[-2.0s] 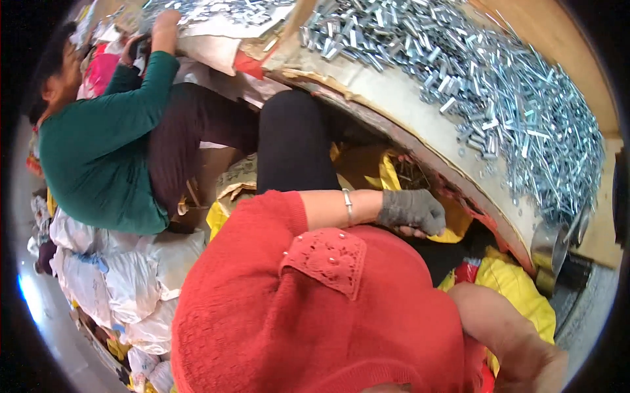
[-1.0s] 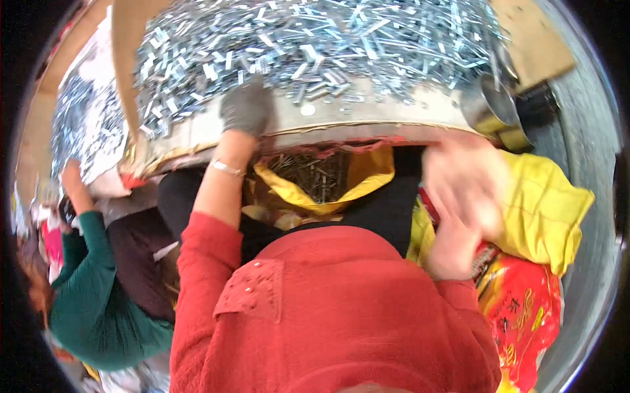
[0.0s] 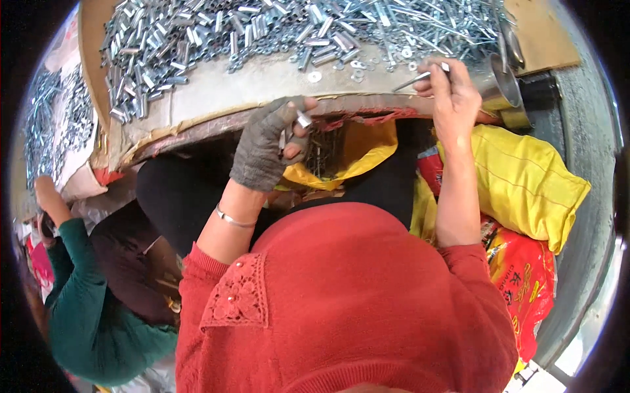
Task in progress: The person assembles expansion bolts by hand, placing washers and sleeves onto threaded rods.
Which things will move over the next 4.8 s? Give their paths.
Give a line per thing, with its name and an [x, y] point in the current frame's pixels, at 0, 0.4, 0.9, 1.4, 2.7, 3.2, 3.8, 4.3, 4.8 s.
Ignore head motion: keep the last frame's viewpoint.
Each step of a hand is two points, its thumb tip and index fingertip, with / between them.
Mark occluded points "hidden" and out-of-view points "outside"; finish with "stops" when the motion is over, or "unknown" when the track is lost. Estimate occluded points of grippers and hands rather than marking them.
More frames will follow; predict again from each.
long threaded steel bolt: [420, 78] [365, 100] [363, 101] [380, 106] [302, 109] [297, 106] [343, 139] [310, 102] [302, 88]
handful of short metal sleeves: [294, 128] [292, 122] [278, 122] [296, 129] hidden hidden hidden hidden hidden
left hand: [289, 104]/[311, 104] [281, 104]/[304, 100] [269, 98]/[290, 96] [289, 103]/[312, 103] [322, 138]/[317, 149] [316, 134]/[311, 144] [314, 156]/[315, 147] [316, 139]/[313, 136] [308, 131]/[303, 136]
right hand: [436, 66]/[436, 62] [431, 89]/[409, 81] [421, 99]/[404, 86] [440, 105]/[424, 91] [428, 71]/[427, 68] [433, 79]/[437, 75] [381, 125]/[376, 121] [354, 68]/[336, 71] [343, 54]/[346, 50]

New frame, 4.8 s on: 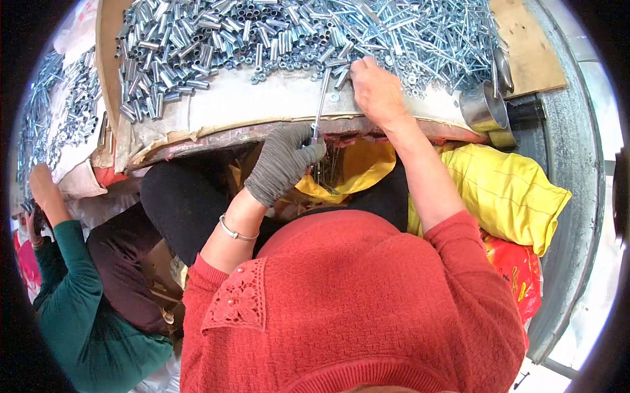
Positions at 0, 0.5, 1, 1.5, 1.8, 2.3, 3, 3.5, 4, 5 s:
open yellow woven sack: [349, 172] [349, 172] [349, 172] [349, 172] [349, 172] [349, 172] [349, 172] [349, 172] [322, 168] [332, 183]
long threaded steel bolt: [320, 106] [346, 130] [358, 142] [301, 86] [353, 117] [359, 122] [366, 136] [331, 140] hidden hidden
small steel nut: hidden [365, 101] [340, 153] [298, 113] [336, 140] [340, 148] [347, 154] hidden hidden hidden
left hand: [324, 147]/[318, 151] [337, 172]/[336, 170] [336, 170]/[336, 160] [316, 132]/[308, 133] [336, 155]/[328, 154] [342, 164]/[337, 157] [345, 169]/[335, 162] [323, 166]/[326, 142] [292, 195]/[288, 173] [351, 176]/[352, 166]
right hand: [355, 76]/[358, 73] [371, 105]/[365, 97] [363, 156]/[352, 140] [379, 138]/[348, 125] [390, 116]/[363, 116] [341, 146]/[335, 138] [360, 124]/[350, 132] [367, 152]/[371, 158] [373, 143]/[385, 130] [392, 143]/[400, 133]

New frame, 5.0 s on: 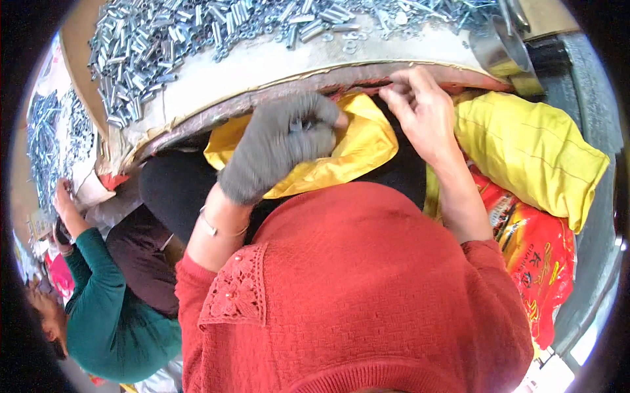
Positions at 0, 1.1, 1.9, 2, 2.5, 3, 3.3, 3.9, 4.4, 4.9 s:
long threaded steel bolt: hidden [419, 16] [363, 77] [348, 76] [282, 90] [289, 86] [288, 84] [291, 79] [331, 105] [343, 116]
handful of short metal sleeves: [303, 125] [295, 120] [288, 114] [280, 108] [292, 139] hidden hidden hidden hidden hidden
left hand: [329, 137]/[333, 125] [307, 102]/[319, 101] [278, 90]/[299, 85] [273, 85]/[289, 82] [303, 104]/[310, 120] [316, 113]/[318, 121] [312, 112]/[311, 122] [317, 109]/[311, 121] [317, 134]/[306, 128] [314, 133]/[310, 129]
right hand: [387, 94]/[398, 81] [444, 10]/[457, 12] [440, 65]/[419, 58] [416, 68]/[399, 59] [316, 118]/[324, 116] [409, 42]/[399, 30] [421, 39]/[427, 38] [394, 42]/[394, 34] [391, 56]/[393, 51] [380, 94]/[372, 98]

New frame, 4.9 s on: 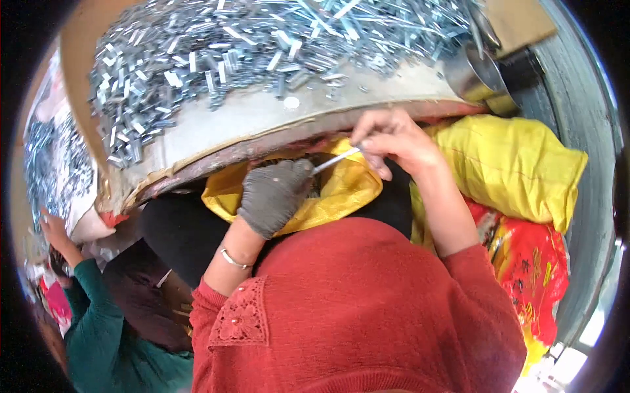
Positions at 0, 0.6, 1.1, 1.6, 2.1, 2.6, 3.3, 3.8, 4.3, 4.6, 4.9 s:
long threaded steel bolt: [333, 161] [326, 116] [341, 147] [326, 129] [309, 114] [332, 135] hidden hidden hidden hidden hidden
long threaded steel bolt: hidden hidden hidden hidden hidden hidden hidden [374, 83] [269, 161] [275, 161] [287, 158]
handful of short metal sleeves: hidden hidden hidden hidden hidden hidden hidden [246, 164] [232, 155] [231, 156] [246, 163]
small steel nut: hidden hidden [358, 121] [326, 130] [294, 141] hidden hidden hidden hidden hidden hidden
left hand: [306, 179]/[303, 175] [322, 158]/[316, 154] [324, 187]/[317, 179] [313, 166]/[307, 159] [296, 159]/[290, 158] [305, 166]/[296, 155] [305, 173]/[310, 168] [208, 141]/[249, 123] [214, 138]/[226, 121] [223, 146]/[220, 123] [243, 145]/[244, 128]
right hand: [366, 142]/[359, 145] [380, 83]/[388, 76] [362, 122]/[358, 118] [287, 135]/[266, 136] [335, 99]/[318, 114] [308, 143]/[325, 157] [360, 63]/[355, 57] [365, 93]/[374, 90] [293, 179]/[296, 178] [302, 186]/[302, 187] [317, 173]/[321, 177]

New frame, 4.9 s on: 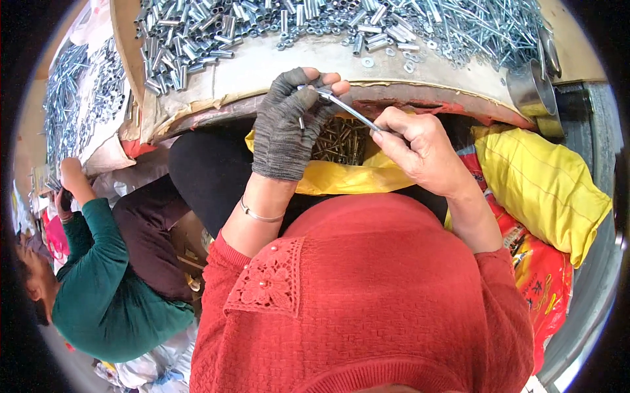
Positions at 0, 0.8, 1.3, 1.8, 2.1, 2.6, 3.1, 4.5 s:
long threaded steel bolt: [352, 112] [332, 93] [330, 87] [342, 92] [341, 93] [341, 94] [353, 91] [312, 48]
left hand: [309, 88]/[312, 72] [313, 79]/[325, 89] [341, 103]/[351, 113] [356, 115]/[355, 125] [355, 113]/[355, 124] [357, 116]/[358, 129] [359, 132]/[351, 133] [330, 97]/[327, 99]
right hand: [380, 135]/[381, 139] [371, 48]/[370, 48] [423, 39]/[419, 32] [440, 57]/[433, 46] [442, 62]/[433, 51] [440, 50]/[435, 50] [426, 67]/[434, 64] [341, 30]/[339, 25]

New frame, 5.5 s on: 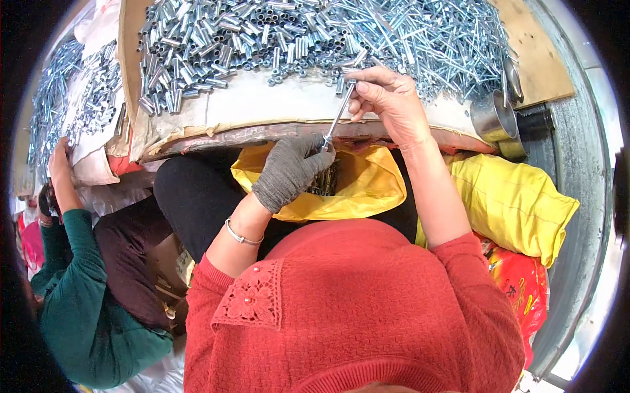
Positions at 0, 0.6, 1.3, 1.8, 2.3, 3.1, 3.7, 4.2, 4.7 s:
long threaded steel bolt: [339, 115] [354, 119] [344, 112] [360, 132] hidden hidden hidden hidden hidden
handful of short metal sleeves: hidden hidden hidden hidden hidden [292, 84] [307, 111] [315, 134] [314, 137]
small steel nut: [352, 84] [337, 139] [322, 134] [334, 146] hidden hidden hidden hidden hidden
left hand: [330, 156]/[325, 155] [342, 167]/[334, 163] [324, 147]/[314, 148] [334, 154]/[326, 147] [334, 96]/[330, 94] [303, 63]/[307, 63] [317, 87]/[319, 89] [327, 124]/[329, 124] [313, 112]/[322, 120]
right hand: [357, 86]/[346, 78] [334, 146]/[324, 134] [358, 110]/[345, 112] [349, 129]/[347, 141] [424, 99]/[426, 97] [419, 101]/[420, 101] [418, 101]/[420, 101] [397, 68]/[409, 71] [469, 77]/[470, 77]

